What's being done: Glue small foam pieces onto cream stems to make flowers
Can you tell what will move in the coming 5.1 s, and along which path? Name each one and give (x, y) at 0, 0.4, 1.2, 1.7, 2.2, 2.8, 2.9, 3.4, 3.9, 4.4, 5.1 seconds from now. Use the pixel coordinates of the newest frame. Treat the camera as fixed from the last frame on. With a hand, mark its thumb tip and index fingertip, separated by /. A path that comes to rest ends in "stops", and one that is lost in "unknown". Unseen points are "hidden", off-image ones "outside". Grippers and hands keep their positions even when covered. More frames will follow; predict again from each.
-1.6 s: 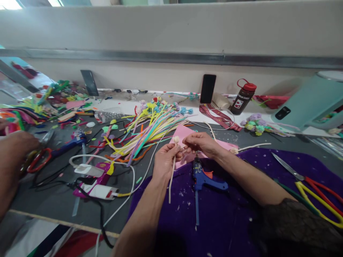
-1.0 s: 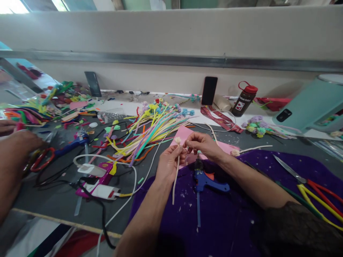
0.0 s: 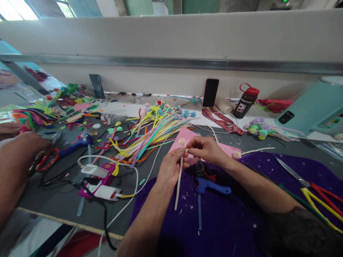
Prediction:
cream pipe-cleaner stem with flower head: (182, 162) (181, 162) (183, 164) (171, 159) (173, 160) (180, 165) (180, 165) stops
blue hot glue gun: (205, 183) (205, 183) (205, 183) (200, 176) (206, 176) (226, 158) (222, 157) (214, 162) (214, 160) stops
left hand: (187, 149)/(186, 152) (186, 149)/(185, 153) (187, 149)/(188, 156) (173, 144)/(172, 148) (177, 145)/(177, 150) (186, 150)/(186, 156) stops
right hand: (189, 151)/(188, 152) (187, 150)/(189, 153) (191, 153)/(192, 154) (206, 177)/(207, 171) (217, 185)/(212, 174) (231, 169)/(217, 170) (229, 170)/(214, 174) (217, 174)/(210, 184) (216, 173)/(217, 188) (215, 173)/(207, 176) (214, 174)/(216, 187)

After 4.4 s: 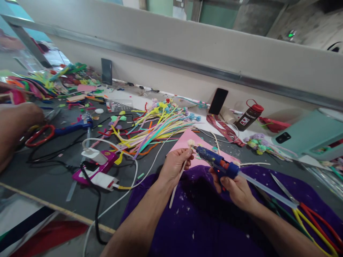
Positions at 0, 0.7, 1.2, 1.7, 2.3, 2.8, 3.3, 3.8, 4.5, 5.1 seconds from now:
cream pipe-cleaner stem with flower head: (184, 165) (183, 164) (183, 164) (180, 163) (188, 172) (189, 174) (203, 161) stops
blue hot glue gun: (220, 164) (219, 165) (219, 166) (225, 172) (204, 178) (208, 189) stops
left hand: (193, 149)/(192, 155) (193, 149)/(192, 156) (194, 150)/(192, 157) (190, 148)/(188, 154) (199, 156)/(197, 163) (201, 158)/(199, 167) (204, 164)/(200, 169) (202, 164)/(199, 171) (202, 165)/(202, 169) (204, 163)/(201, 170)
right hand: (220, 177)/(210, 179) (219, 178)/(218, 191) (220, 177)/(218, 190) (224, 185)/(220, 179) (211, 175)/(208, 169) (208, 162)/(208, 164) (213, 157)/(212, 157) (210, 160)/(208, 160) stops

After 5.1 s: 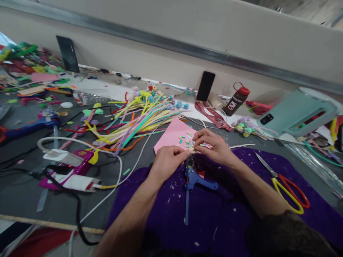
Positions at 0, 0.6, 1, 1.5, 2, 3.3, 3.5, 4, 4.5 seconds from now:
cream pipe-cleaner stem with flower head: (191, 150) (192, 150) (192, 150) (193, 150) (192, 150) (193, 151) (193, 151) (189, 147) (181, 155)
left hand: (191, 152)/(189, 159) (191, 153)/(189, 159) (191, 154)/(188, 159) (190, 154)/(189, 159) (191, 154)/(189, 159) (190, 152)/(189, 159) (190, 152)/(190, 158) (187, 148)/(187, 153) (185, 149)/(186, 153)
right hand: (197, 148)/(195, 149) (199, 146)/(198, 147) (197, 148)/(197, 150) (199, 148)/(199, 151) (198, 148)/(198, 150) (198, 150)/(197, 153) (197, 150)/(196, 152) (200, 146)/(194, 138) (194, 156)/(189, 141)

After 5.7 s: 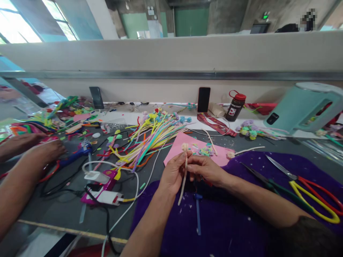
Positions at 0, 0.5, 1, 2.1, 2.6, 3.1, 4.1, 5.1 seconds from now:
cream pipe-cleaner stem with flower head: (186, 166) (190, 169) (185, 172) (187, 168) (195, 172) (196, 173) (196, 172) (196, 175)
left hand: (187, 155)/(192, 153) (189, 157)/(191, 157) (182, 154)/(186, 155) (183, 153)/(186, 153) (192, 159)/(195, 155) (191, 158)/(193, 157) (195, 161)/(196, 157) (191, 159)/(193, 159)
right hand: (187, 167)/(186, 170) (187, 168)/(191, 174) (188, 167)/(190, 175) (192, 162)/(193, 166) (192, 163)/(193, 170) (192, 164)/(194, 172) (194, 164)/(194, 172) (192, 166)/(190, 172)

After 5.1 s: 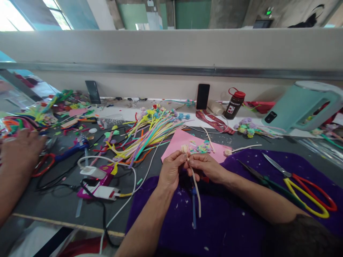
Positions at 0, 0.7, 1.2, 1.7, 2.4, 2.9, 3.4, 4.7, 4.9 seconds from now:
cream pipe-cleaner stem with flower head: (192, 171) (190, 174) (191, 174) (182, 172) (187, 177) (183, 177) (183, 173) (179, 170) (179, 170)
scissors with red and yellow handles: (292, 180) (292, 180) (292, 180) (293, 179) (293, 178) (289, 173) (283, 165) (187, 166) (187, 166)
left hand: (188, 155)/(190, 155) (194, 163)/(196, 163) (194, 165)/(196, 164) (181, 158)/(182, 159) (188, 159)/(189, 158) (183, 161)/(185, 160) (178, 157)/(181, 157) (173, 157)/(174, 155) (172, 157)/(173, 154)
right hand: (189, 163)/(186, 169) (198, 154)/(199, 155) (197, 153)/(199, 155) (250, 145)/(250, 151) (303, 191)/(301, 182) unknown

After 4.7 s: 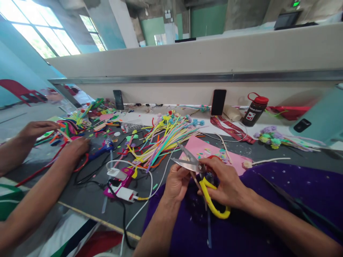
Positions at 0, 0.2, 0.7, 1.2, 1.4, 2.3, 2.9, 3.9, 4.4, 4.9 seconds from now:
cream pipe-cleaner stem with flower head: (196, 181) (195, 181) (193, 179) (193, 179) (195, 180) (194, 179) (187, 181) (186, 183) (187, 178) (189, 182)
scissors with red and yellow handles: (204, 177) (203, 177) (204, 178) (204, 178) (204, 177) (205, 177) (212, 169) (208, 171) (208, 171) (204, 177)
right hand: (201, 191)/(200, 163) (201, 190)/(199, 163) (201, 190)/(199, 165) (201, 191)/(200, 166) (202, 190)/(200, 164) (203, 185)/(200, 164) (208, 179)/(205, 159) (204, 179)/(202, 164) (205, 182)/(203, 162) (203, 185)/(201, 163)

